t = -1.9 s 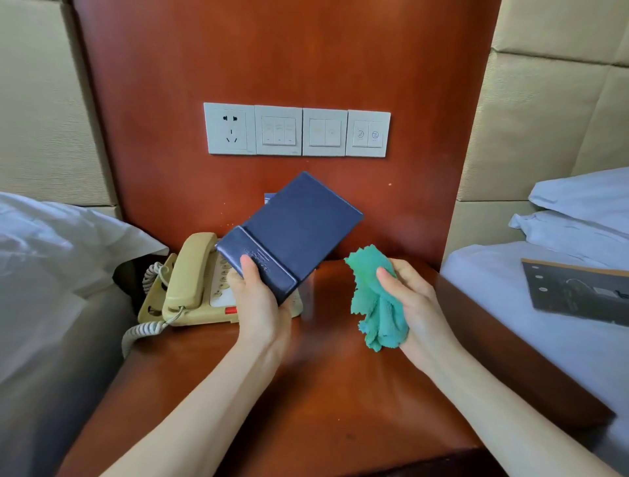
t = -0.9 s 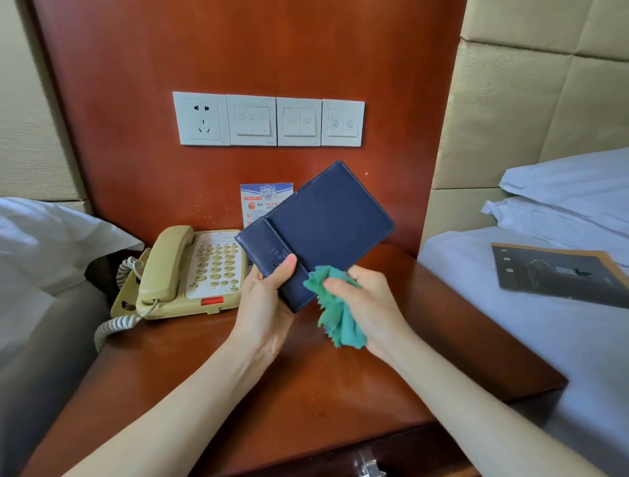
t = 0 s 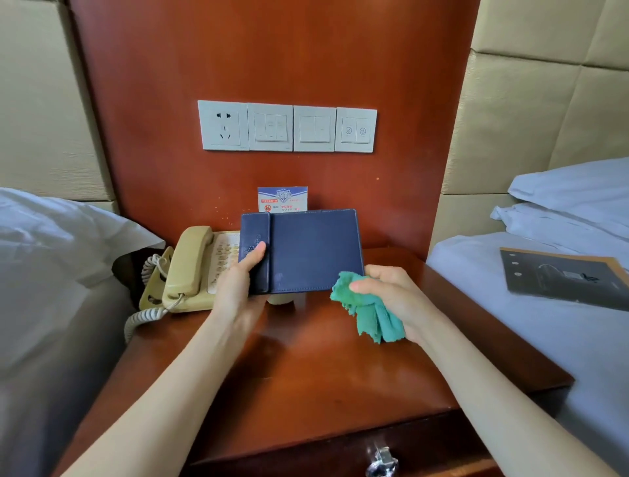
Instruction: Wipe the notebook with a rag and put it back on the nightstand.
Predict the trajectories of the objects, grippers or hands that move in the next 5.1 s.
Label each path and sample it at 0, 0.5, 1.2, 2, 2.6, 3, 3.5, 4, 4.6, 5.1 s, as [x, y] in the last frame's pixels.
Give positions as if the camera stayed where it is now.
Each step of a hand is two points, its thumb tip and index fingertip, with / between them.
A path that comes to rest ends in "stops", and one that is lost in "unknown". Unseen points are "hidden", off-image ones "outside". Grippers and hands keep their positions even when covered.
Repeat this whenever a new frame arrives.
dark blue leather notebook: [302, 252] [306, 233] [305, 244] [295, 249] [290, 247] [331, 264] [345, 288] [337, 278] [341, 276] [351, 248]
green rag: [368, 309] [363, 304] [377, 297] [360, 302] [358, 297] [377, 220] [345, 228] [375, 252] [387, 244] [417, 273]
left hand: [267, 244]/[268, 238] [312, 268]/[311, 258] [275, 245]/[286, 236] [277, 244]/[275, 237] [275, 242]/[273, 239] [309, 253]/[309, 243] [330, 266]/[329, 253] [320, 263]/[320, 251] [318, 260]/[317, 247] [310, 265]/[317, 247]
right hand: [349, 286]/[346, 290] [350, 279]/[345, 284] [364, 271]/[361, 277] [342, 273]/[357, 279] [345, 264]/[360, 274] [366, 199]/[381, 202] [331, 221]/[337, 219] [366, 251]/[374, 246] [379, 221]/[391, 218] [399, 208]/[388, 233]

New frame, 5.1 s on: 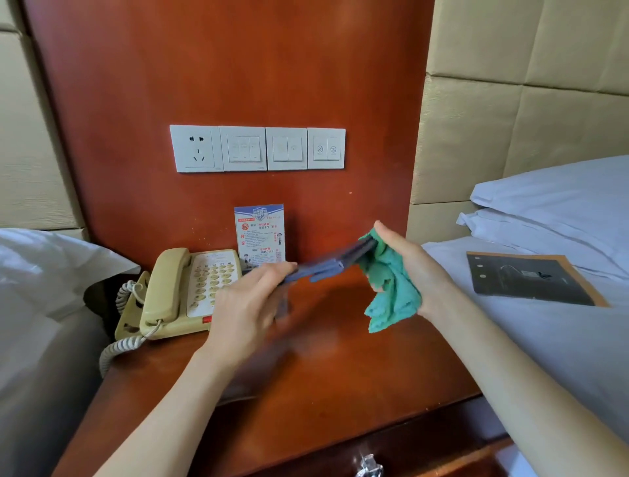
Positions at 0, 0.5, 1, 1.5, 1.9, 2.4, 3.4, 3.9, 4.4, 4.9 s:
dark blue leather notebook: [326, 264] [289, 273] [264, 279] [292, 300] [287, 308] [278, 294] [301, 308] [304, 300] [268, 287] [262, 271]
green rag: [389, 283] [369, 302] [345, 323] [300, 255] [294, 285] [295, 311] [323, 236] [348, 250] [289, 312] [370, 324]
right hand: [368, 224]/[360, 247] [355, 269]/[352, 263] [326, 283]/[331, 290] [311, 259]/[303, 246] [310, 294]/[293, 281] [306, 314]/[286, 299] [320, 222]/[316, 214] [345, 233]/[339, 221] [285, 323]/[247, 307] [363, 304]/[351, 308]

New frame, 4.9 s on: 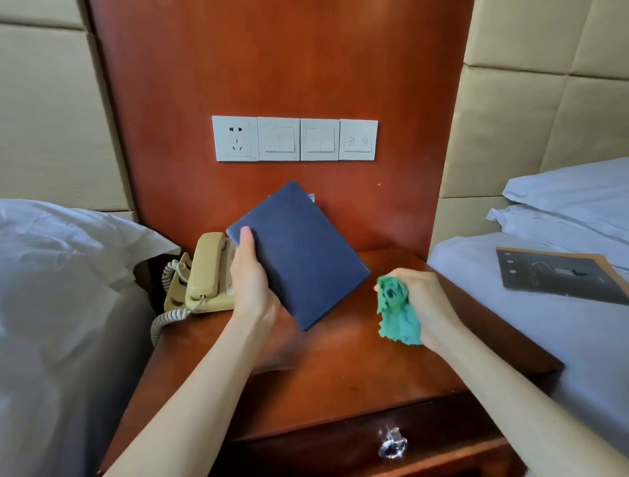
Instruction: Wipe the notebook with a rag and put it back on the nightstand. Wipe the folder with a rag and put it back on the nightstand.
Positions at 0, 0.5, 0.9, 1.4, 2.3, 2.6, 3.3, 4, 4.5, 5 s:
dark blue leather notebook: [298, 255] [354, 241] [334, 253] [312, 259] [327, 267] [342, 254] [331, 280] [347, 288] stops
green rag: [397, 311] [404, 301] [400, 299] [335, 296] [438, 315] stops
left hand: [248, 224]/[270, 222] [305, 255]/[327, 227] [298, 241]/[316, 231] [282, 250]/[299, 244] [291, 259]/[306, 252] [288, 251]/[287, 237] [262, 254]/[265, 245] [303, 271]/[310, 279] [438, 251]/[447, 260] [496, 273]/[482, 279]
right hand: [392, 290]/[381, 294] [379, 255]/[364, 244] [369, 267]/[360, 250] [353, 305]/[318, 302] [348, 265]/[350, 258] [373, 253]/[362, 255] [365, 271]/[364, 273] [386, 241]/[383, 255] [537, 249]/[534, 266] [616, 277]/[620, 270]

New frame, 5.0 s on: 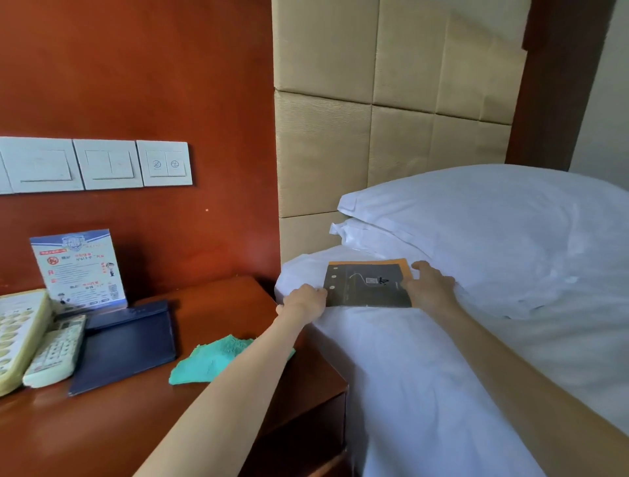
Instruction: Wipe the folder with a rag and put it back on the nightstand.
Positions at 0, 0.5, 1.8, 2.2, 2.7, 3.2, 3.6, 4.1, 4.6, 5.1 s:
green rag: [218, 359] [218, 359] [218, 359] [218, 359] [205, 357] [84, 279] [44, 347] [114, 296] [117, 363] [96, 367]
gray folder with orange border: [368, 284] [351, 274] [105, 323] [75, 316] [89, 335] [100, 344] [77, 350] [93, 343] [88, 340] [95, 346]
left hand: [318, 292]/[312, 299] [310, 268]/[312, 287] [52, 327]/[56, 336] [5, 318]/[33, 319] [19, 327]/[46, 325] [18, 331]/[47, 328] [3, 328]/[38, 324] [12, 329]/[50, 322] [9, 329]/[45, 322] [19, 334]/[54, 332]
right hand: [404, 281]/[409, 274] [398, 279]/[385, 256] [180, 331]/[170, 326] [184, 331]/[202, 286] [213, 350]/[206, 339] [107, 281]/[107, 262] [79, 348]/[50, 339] [141, 305]/[131, 283] [155, 354]/[120, 354] [135, 365]/[99, 360]

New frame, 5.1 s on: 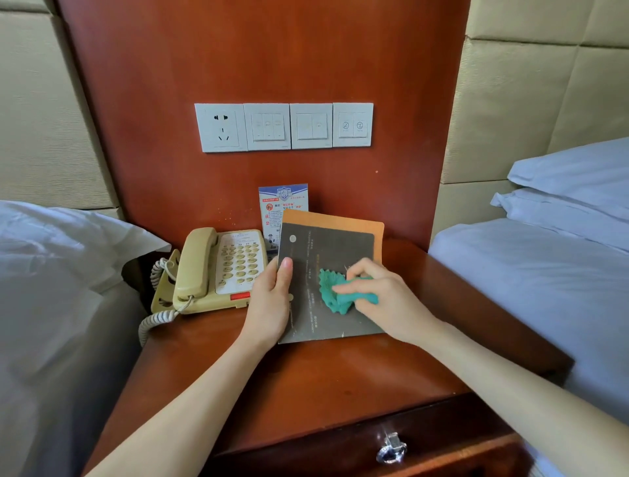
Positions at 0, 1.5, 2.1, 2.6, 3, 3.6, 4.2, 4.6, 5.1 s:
green rag: [342, 292] [322, 243] [302, 322] [383, 284] [378, 256] [373, 288] [395, 252] [421, 266] [410, 283]
gray folder with orange border: [330, 276] [344, 287] [323, 272] [302, 259] [316, 253] [316, 262] [339, 242] [344, 256] [333, 257]
left hand: [286, 257]/[305, 260] [292, 254]/[315, 258] [261, 260]/[285, 264] [251, 252]/[273, 254] [277, 244]/[285, 234] [271, 245]/[283, 234] [304, 263]/[312, 253] [302, 267]/[307, 249] [247, 233]/[286, 225]
right hand: [355, 298]/[331, 288] [325, 249]/[317, 229] [316, 321]/[288, 314] [385, 278]/[374, 259] [378, 248]/[371, 229] [371, 284]/[357, 271] [392, 208]/[368, 218] [400, 232]/[385, 215] [389, 262]/[385, 223]

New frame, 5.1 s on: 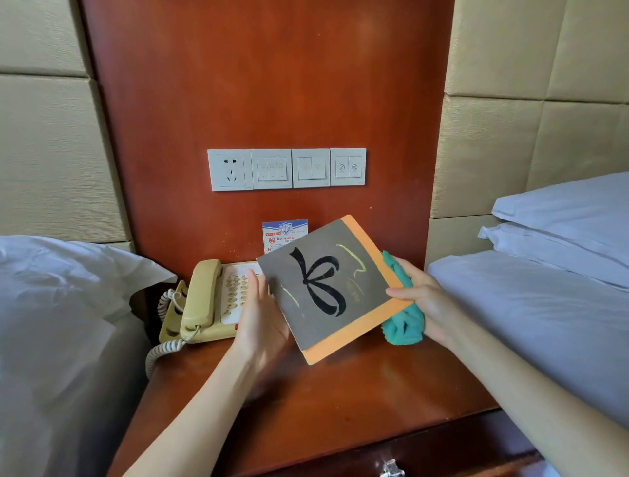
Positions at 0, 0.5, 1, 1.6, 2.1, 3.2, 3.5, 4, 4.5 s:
green rag: [403, 313] [406, 299] [381, 256] [323, 282] [326, 272] [322, 291] [335, 307] [321, 317] [311, 310]
gray folder with orange border: [332, 288] [338, 306] [335, 310] [333, 302] [331, 299] [319, 303] [325, 302] [320, 302] [304, 283]
left hand: [253, 267]/[289, 259] [288, 294]/[301, 277] [308, 305]/[312, 301] [310, 301]/[319, 292] [307, 296]/[316, 290] [281, 274]/[309, 284] [282, 278]/[303, 288] [276, 279]/[297, 283] [263, 278]/[284, 274]
right hand: [383, 293]/[379, 257] [385, 288]/[377, 259] [372, 265]/[358, 245] [346, 298]/[328, 280] [350, 293]/[324, 269] [334, 324]/[307, 292] [360, 333]/[327, 313] [337, 338]/[308, 316] [322, 335]/[297, 312]

